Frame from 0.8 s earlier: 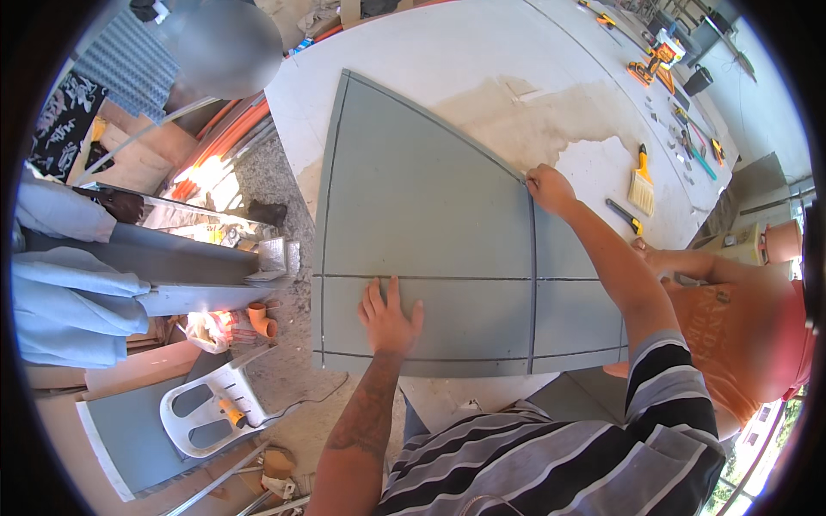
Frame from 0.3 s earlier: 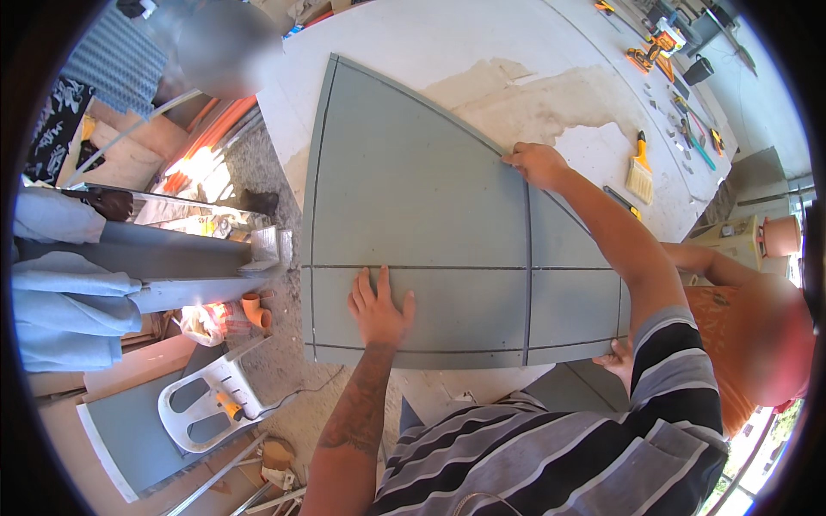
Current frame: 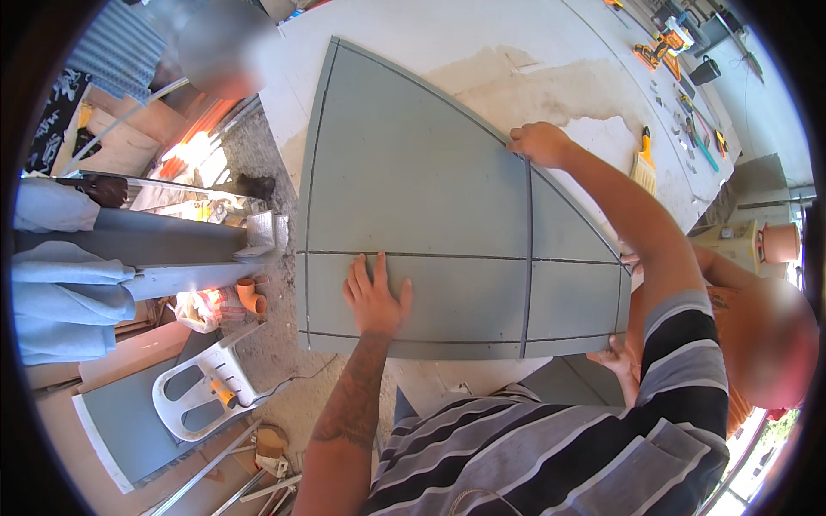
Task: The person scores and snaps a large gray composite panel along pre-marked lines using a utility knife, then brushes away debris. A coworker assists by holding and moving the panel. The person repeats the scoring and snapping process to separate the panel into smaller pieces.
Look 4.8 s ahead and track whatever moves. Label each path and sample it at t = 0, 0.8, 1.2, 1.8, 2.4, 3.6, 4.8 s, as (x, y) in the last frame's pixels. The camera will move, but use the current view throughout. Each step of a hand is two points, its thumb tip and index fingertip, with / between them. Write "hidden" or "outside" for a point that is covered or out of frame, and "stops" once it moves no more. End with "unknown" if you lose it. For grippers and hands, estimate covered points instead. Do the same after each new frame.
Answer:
right hand: (528, 150)/(516, 152) (517, 146)/(519, 147) (512, 198)/(507, 197) (521, 160)/(521, 161) (520, 155)/(524, 160) (528, 158)/(525, 159) (575, 198)/(571, 200)

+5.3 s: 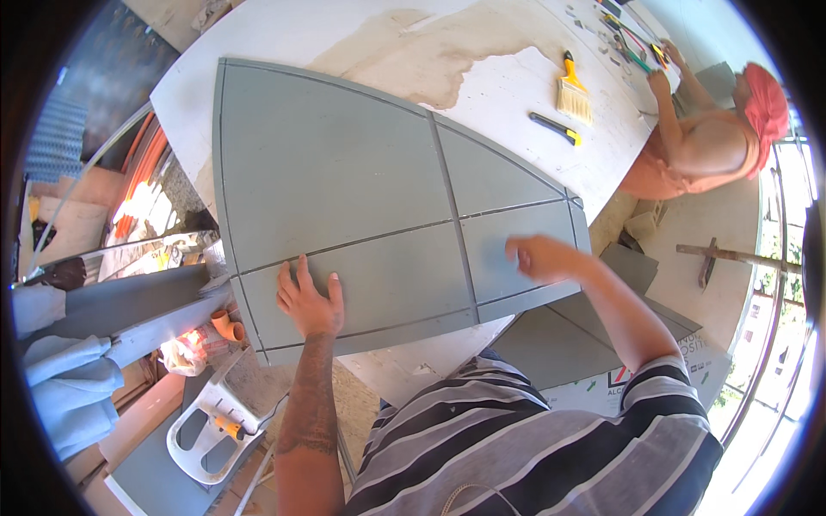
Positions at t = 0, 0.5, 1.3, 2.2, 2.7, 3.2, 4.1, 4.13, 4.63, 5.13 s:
yellow and black utility knife: (556, 128) (556, 124) (517, 220) (365, 317) (361, 168) outside stops
left hand: (332, 277)/(301, 257) (332, 273)/(301, 253) (335, 271)/(303, 251) (324, 416)/(316, 411) (315, 404)/(312, 397) (316, 404)/(313, 398) (342, 411)/(341, 408) (340, 410)/(338, 408) (328, 420)/(327, 419) (308, 415)/(307, 412)
right hand: (527, 268)/(520, 262) (556, 150)/(562, 122) (515, 234)/(517, 221) (343, 392)/(331, 363) (370, 312)/(367, 284) (380, 380)/(373, 356) (396, 363)/(383, 346) (394, 362)/(382, 344) (381, 368)/(374, 350) (376, 369)/(373, 353)

